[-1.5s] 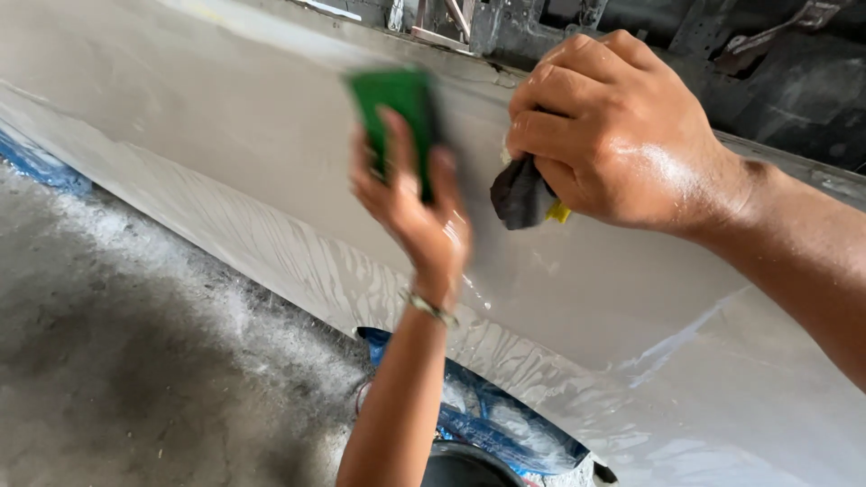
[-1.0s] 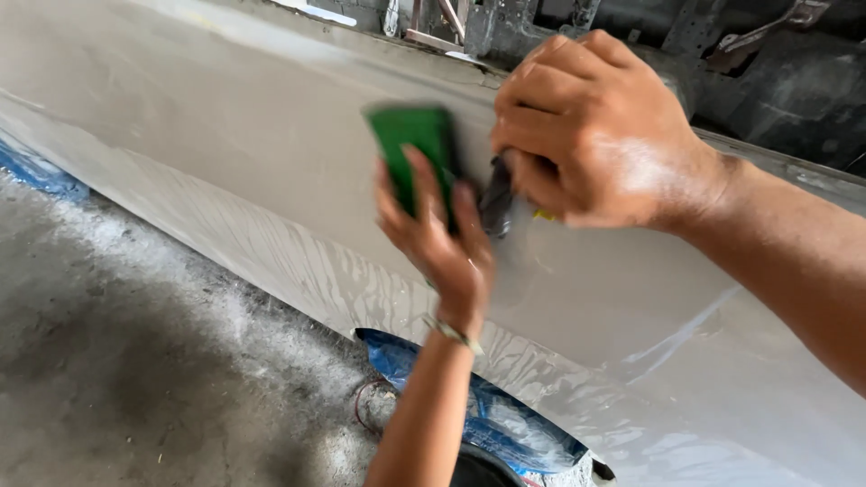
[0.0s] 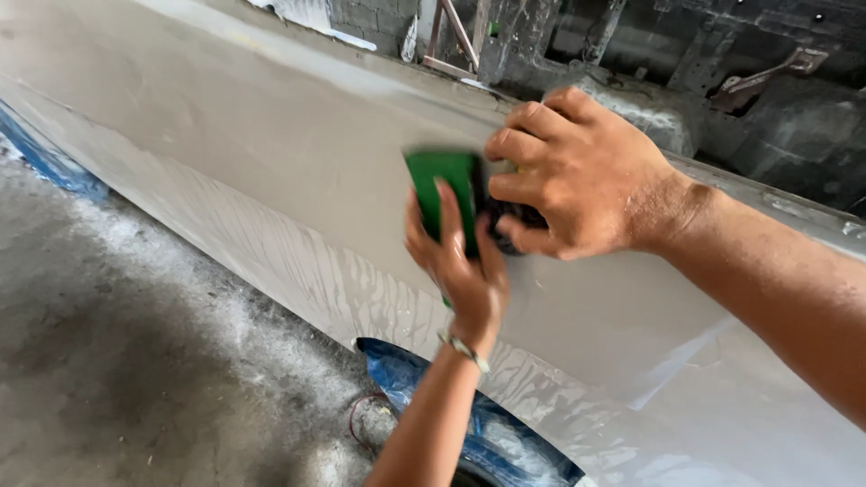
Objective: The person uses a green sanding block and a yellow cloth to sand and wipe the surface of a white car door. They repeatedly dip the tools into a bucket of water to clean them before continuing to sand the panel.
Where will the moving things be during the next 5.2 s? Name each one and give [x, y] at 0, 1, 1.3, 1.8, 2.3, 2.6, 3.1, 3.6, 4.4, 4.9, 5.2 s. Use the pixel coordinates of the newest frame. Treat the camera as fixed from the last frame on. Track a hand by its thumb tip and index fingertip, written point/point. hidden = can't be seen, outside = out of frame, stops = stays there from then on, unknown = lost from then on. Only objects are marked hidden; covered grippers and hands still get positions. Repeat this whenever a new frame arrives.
green sanding block: [447, 210] [478, 254] [412, 166] [437, 190] [464, 211] [502, 248] [475, 235] [427, 192] [421, 201] [350, 151] [458, 243]
yellow and black cloth: [516, 216] [516, 156] [522, 137] [525, 139] [519, 138] [531, 170] [491, 156] [473, 134] [468, 142] [459, 121] [459, 126]
left hand: [488, 223]/[447, 186] [503, 269]/[459, 234] [456, 175]/[402, 141] [483, 215]/[436, 182] [505, 231]/[457, 195] [543, 266]/[506, 234] [515, 251]/[475, 217] [467, 197]/[414, 168] [452, 198]/[410, 173] [376, 137]/[332, 124] [499, 248]/[455, 218]
right hand: [518, 216]/[504, 184] [525, 201]/[498, 134] [541, 143]/[499, 95] [537, 164]/[517, 122] [504, 146]/[494, 119] [541, 186]/[497, 162] [494, 178]/[477, 123] [478, 173]/[460, 131] [474, 182]/[437, 107] [455, 152]/[440, 80] [456, 154]/[437, 83]

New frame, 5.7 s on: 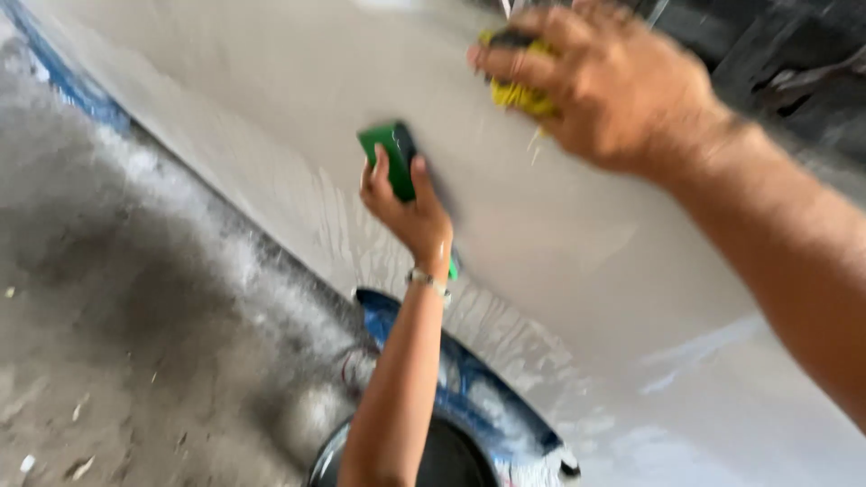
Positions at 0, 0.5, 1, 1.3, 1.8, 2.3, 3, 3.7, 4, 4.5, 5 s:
green sanding block: [398, 172] [454, 147] [491, 187] [417, 88] [474, 124] [489, 192] [532, 264] [412, 168] [477, 201] [494, 214] [498, 219]
yellow and black cloth: [520, 77] [510, 79] [505, 87] [502, 65] [531, 41] [499, 65] [505, 69] [507, 70] [508, 70] [535, 80] [436, 75]
left hand: [439, 163]/[395, 149] [500, 155]/[455, 124] [521, 192]/[487, 159] [451, 82]/[407, 59] [516, 133]/[473, 93] [524, 195]/[483, 161] [552, 269]/[517, 238] [487, 205]/[449, 182] [507, 226]/[470, 192] [528, 229]/[496, 198] [533, 233]/[508, 197]
right hand: [518, 109]/[482, 46] [517, 110]/[475, 49] [496, 108]/[478, 48] [497, 86]/[481, 29] [515, 43]/[526, 11] [506, 84]/[487, 25] [507, 89]/[489, 27] unknown

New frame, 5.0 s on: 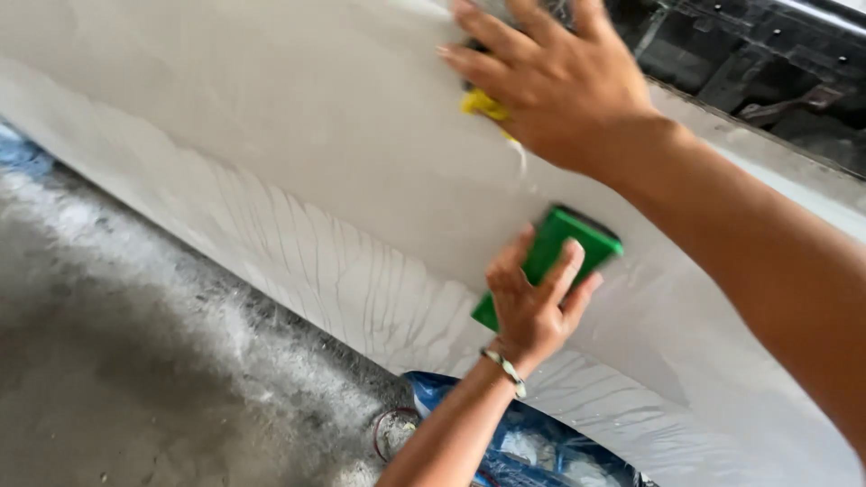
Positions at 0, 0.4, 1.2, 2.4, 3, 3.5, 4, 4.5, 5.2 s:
green sanding block: [552, 264] [487, 221] [454, 184] [400, 197] [370, 240] [363, 246] [312, 164] [327, 152] [316, 189]
yellow and black cloth: [484, 97] [513, 116] [497, 65] [348, 92] [354, 108] [353, 103] [331, 85] [399, 127] [363, 122]
left hand: [591, 277]/[568, 241] [518, 218]/[477, 185] [496, 201]/[456, 166] [424, 214]/[383, 187] [390, 254]/[360, 230] [395, 268]/[369, 244] [358, 188]/[328, 158] [347, 154]/[314, 123] [339, 206]/[311, 172]
right hand: [488, 104]/[463, 47] [523, 143]/[488, 106] [486, 68]/[469, 37] [356, 111]/[324, 58] [352, 135]/[327, 79] [362, 114]/[332, 77] [340, 102]/[313, 64] [406, 132]/[377, 103] [365, 132]/[353, 110]

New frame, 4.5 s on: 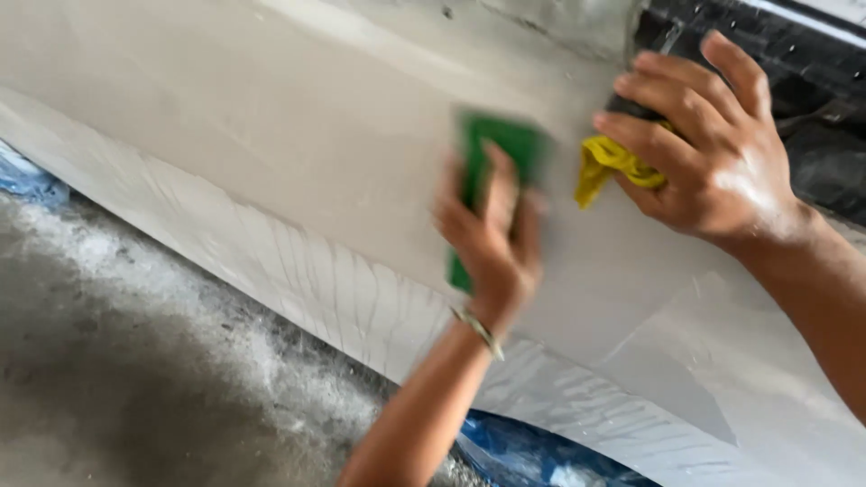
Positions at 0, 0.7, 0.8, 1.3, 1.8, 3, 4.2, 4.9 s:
green sanding block: [495, 187] [463, 231] [464, 233] [463, 244] [466, 256] [446, 374] outside outside
yellow and black cloth: [622, 154] [531, 140] [492, 121] [543, 156] [441, 115] [451, 400] outside outside
left hand: [520, 188]/[481, 150] [494, 250]/[459, 210] [492, 252]/[457, 212] [492, 263]/[455, 220] [504, 262]/[457, 223] [423, 345]/[449, 334] outside outside
right hand: [618, 157]/[602, 124] [526, 152]/[523, 126] [485, 133]/[490, 99] [533, 157]/[531, 139] [439, 110]/[435, 100] [430, 411]/[434, 371] outside outside

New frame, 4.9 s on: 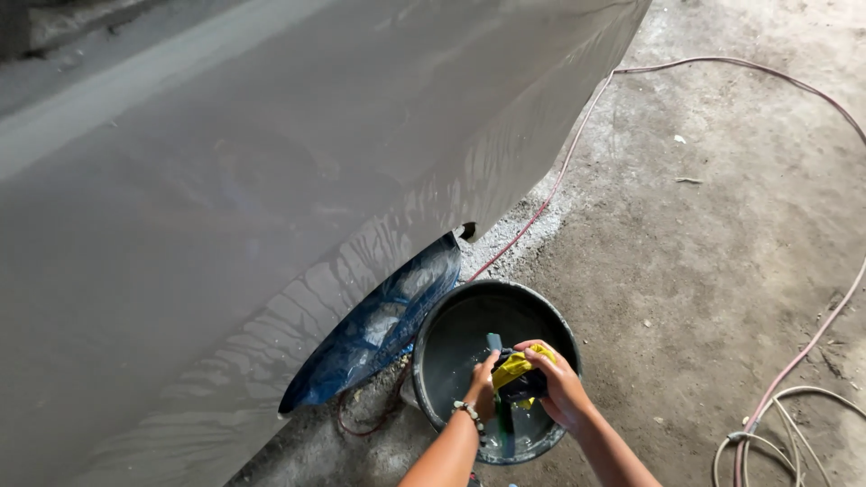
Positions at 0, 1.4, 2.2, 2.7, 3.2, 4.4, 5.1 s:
green sanding block: [501, 392] [517, 378] outside outside outside outside outside
yellow and black cloth: [521, 373] [524, 352] outside outside outside outside outside
left hand: [494, 353]/[501, 362] [520, 338]/[525, 340] outside outside outside outside outside
right hand: [528, 355]/[517, 352] [522, 323]/[517, 329] outside outside unknown

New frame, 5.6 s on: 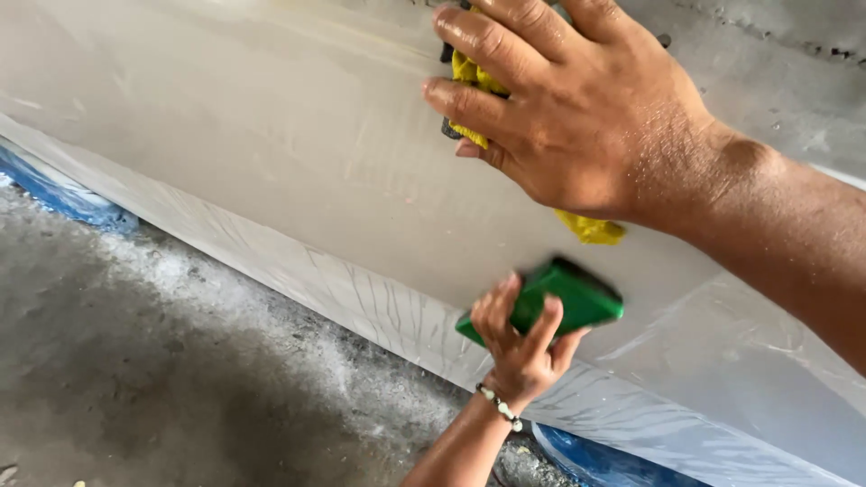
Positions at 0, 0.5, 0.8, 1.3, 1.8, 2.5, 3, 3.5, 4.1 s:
green sanding block: [548, 304] [482, 299] [459, 272] [544, 321] [518, 278] [404, 174] [431, 212] [248, 148] [279, 134]
yellow and black cloth: [480, 101] [483, 105] [477, 97] [468, 104] [501, 89] [532, 107] [489, 95] [214, 17] [306, 90]
left hand: [567, 311]/[533, 278] [505, 296]/[457, 280] [473, 283]/[416, 272] [547, 324]/[510, 293] [547, 287]/[499, 258] [433, 187]/[366, 158] [472, 213]/[407, 180] [305, 149]/[235, 130] [304, 138]/[245, 106]
right hand: [466, 151]/[439, 87] [466, 156]/[446, 76] [458, 155]/[439, 69] [449, 151]/[450, 80] [548, 168]/[471, 102] [529, 213]/[457, 100] [508, 141]/[442, 96] [234, 62]/[171, 19] [320, 90]/[249, 51]

